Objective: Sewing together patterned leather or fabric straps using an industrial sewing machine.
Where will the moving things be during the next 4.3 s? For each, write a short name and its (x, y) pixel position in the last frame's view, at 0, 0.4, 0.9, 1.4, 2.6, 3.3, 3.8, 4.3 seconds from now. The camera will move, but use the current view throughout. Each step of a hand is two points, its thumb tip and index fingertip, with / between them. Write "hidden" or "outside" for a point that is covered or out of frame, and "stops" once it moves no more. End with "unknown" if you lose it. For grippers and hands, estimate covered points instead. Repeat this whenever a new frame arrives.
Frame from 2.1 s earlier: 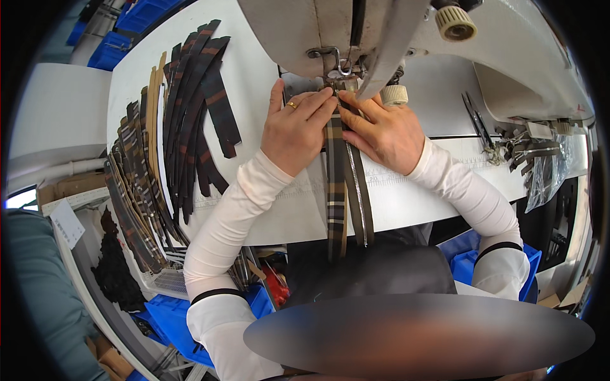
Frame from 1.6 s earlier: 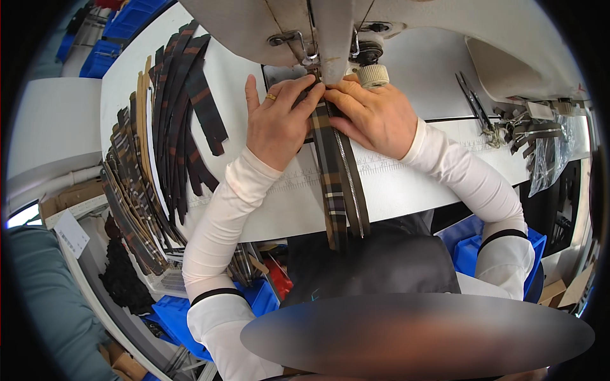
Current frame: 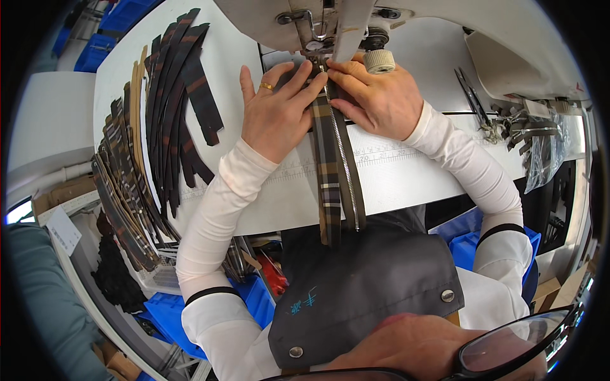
left hand: (308, 105)/(321, 77) (311, 105)/(323, 77) (316, 104)/(324, 78) (309, 103)/(326, 75) (306, 109)/(322, 84) (309, 110)/(321, 83) (319, 107)/(328, 80) (321, 108)/(326, 80)
right hand: (338, 102)/(342, 80) (339, 102)/(342, 81) (323, 45)/(328, 35) (342, 57)/(345, 51) (352, 92)/(333, 74) (352, 88)/(333, 71) (350, 86)/(332, 67) (339, 54)/(342, 49)

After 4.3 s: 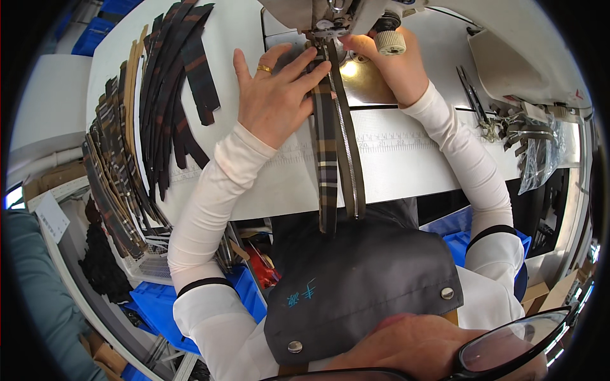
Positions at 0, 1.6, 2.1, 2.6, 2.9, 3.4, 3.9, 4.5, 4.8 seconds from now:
right hand: (345, 40)/(347, 37) (341, 41)/(339, 47) (341, 41)/(340, 48) (341, 42)/(339, 47) (342, 43)/(339, 47) (343, 37)/(338, 44) (365, 38)/(356, 43) (384, 9)/outside (384, 24)/(382, 16)

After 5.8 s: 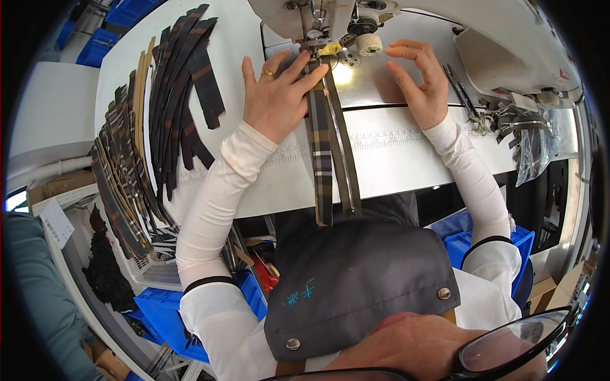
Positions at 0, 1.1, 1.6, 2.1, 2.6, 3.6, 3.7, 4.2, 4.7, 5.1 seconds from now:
left hand: (319, 91)/(326, 67) (306, 87)/(312, 67) (316, 86)/(319, 67) (317, 183)/(325, 164) (326, 186)/(330, 177) (327, 190)/(331, 180) (328, 192)/(332, 182) (327, 187)/(328, 184) (322, 192)/(330, 184) (317, 162)/(324, 152)
right hand: (394, 64)/(392, 49) (383, 78)/(379, 71) (373, 151)/(362, 124) (364, 195)/(339, 179) (364, 203)/(340, 190) (365, 202)/(343, 189) (367, 205)/(350, 195) (356, 209)/(353, 205) (355, 219)/(350, 203) (362, 205)/(343, 186)

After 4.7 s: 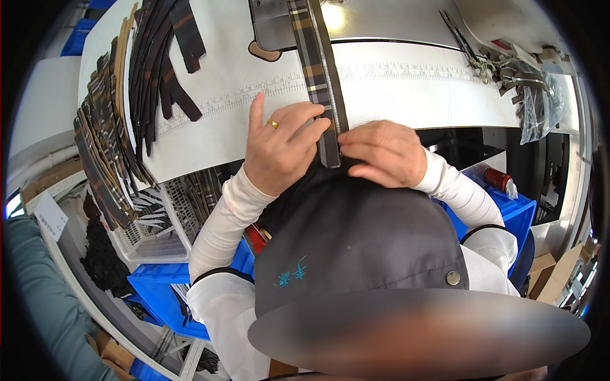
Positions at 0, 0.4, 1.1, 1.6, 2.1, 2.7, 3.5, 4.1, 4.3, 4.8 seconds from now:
plaid fabric strap with zipper: (320, 76) (320, 71) (319, 74) (320, 71) (319, 68) (318, 59) (314, 40) (312, 24) (311, 17) (309, 7)
left hand: (313, 132)/(322, 121) (307, 98)/(315, 88) (310, 23)/(319, 8) (302, 40)/(295, 17) (301, 37)/(293, 16) (302, 36)/(294, 13) (297, 31)/(295, 14) stops
right hand: (352, 160)/(346, 140) (359, 147)/(337, 122) (358, 146)/(336, 125) (360, 144)/(338, 122) (356, 139)/(335, 120) (349, 139)/(334, 113) (345, 116)/(327, 88) (340, 91)/(324, 61) (337, 77)/(321, 48) (331, 53)/(316, 28)

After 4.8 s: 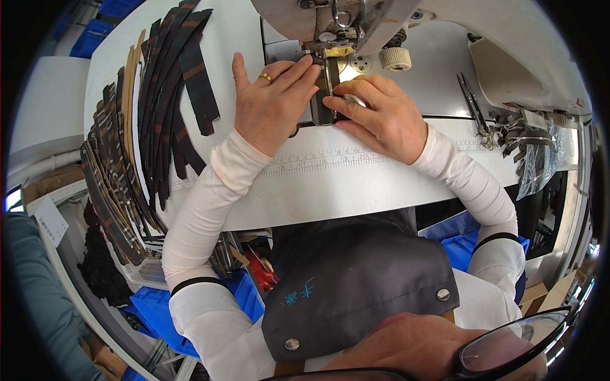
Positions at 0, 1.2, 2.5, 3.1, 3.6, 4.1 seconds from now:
left hand: (308, 92)/(313, 71) (305, 84)/(317, 71) (310, 81)/(313, 66) (294, 83)/(295, 71) (306, 75)/(314, 63) (306, 69)/(312, 63)
right hand: (345, 126)/(332, 100) (346, 90)/(335, 76) (349, 54)/(343, 59) (335, 56)/(326, 58) (351, 52)/(343, 52) (329, 66)/(328, 59)

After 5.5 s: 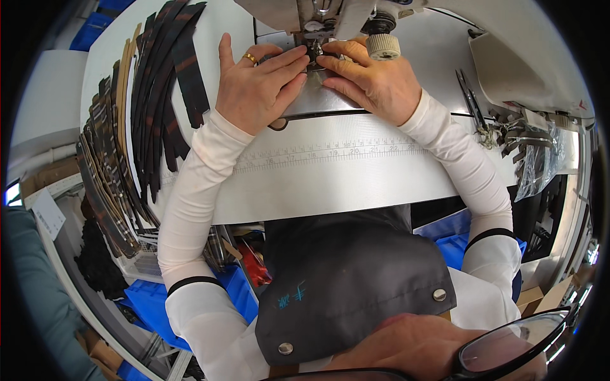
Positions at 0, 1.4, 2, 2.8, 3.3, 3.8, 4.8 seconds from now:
plaid fabric strap with zipper: (314, 55) (179, 132) (215, 143) (284, 166) (280, 165) (279, 168) (376, 127)
left hand: (300, 77)/(303, 62) (185, 124)/(180, 106) (152, 192)/(157, 184) (317, 228)/(324, 218) (320, 228)/(327, 220) (321, 232)/(324, 226) (121, 81)/(119, 79)
right hand: (328, 84)/(325, 61) (307, 144)/(295, 123) (298, 91)/(287, 104) (356, 173)/(341, 153) (295, 180)/(262, 147) (282, 119)/(251, 92) (385, 80)/(373, 45)

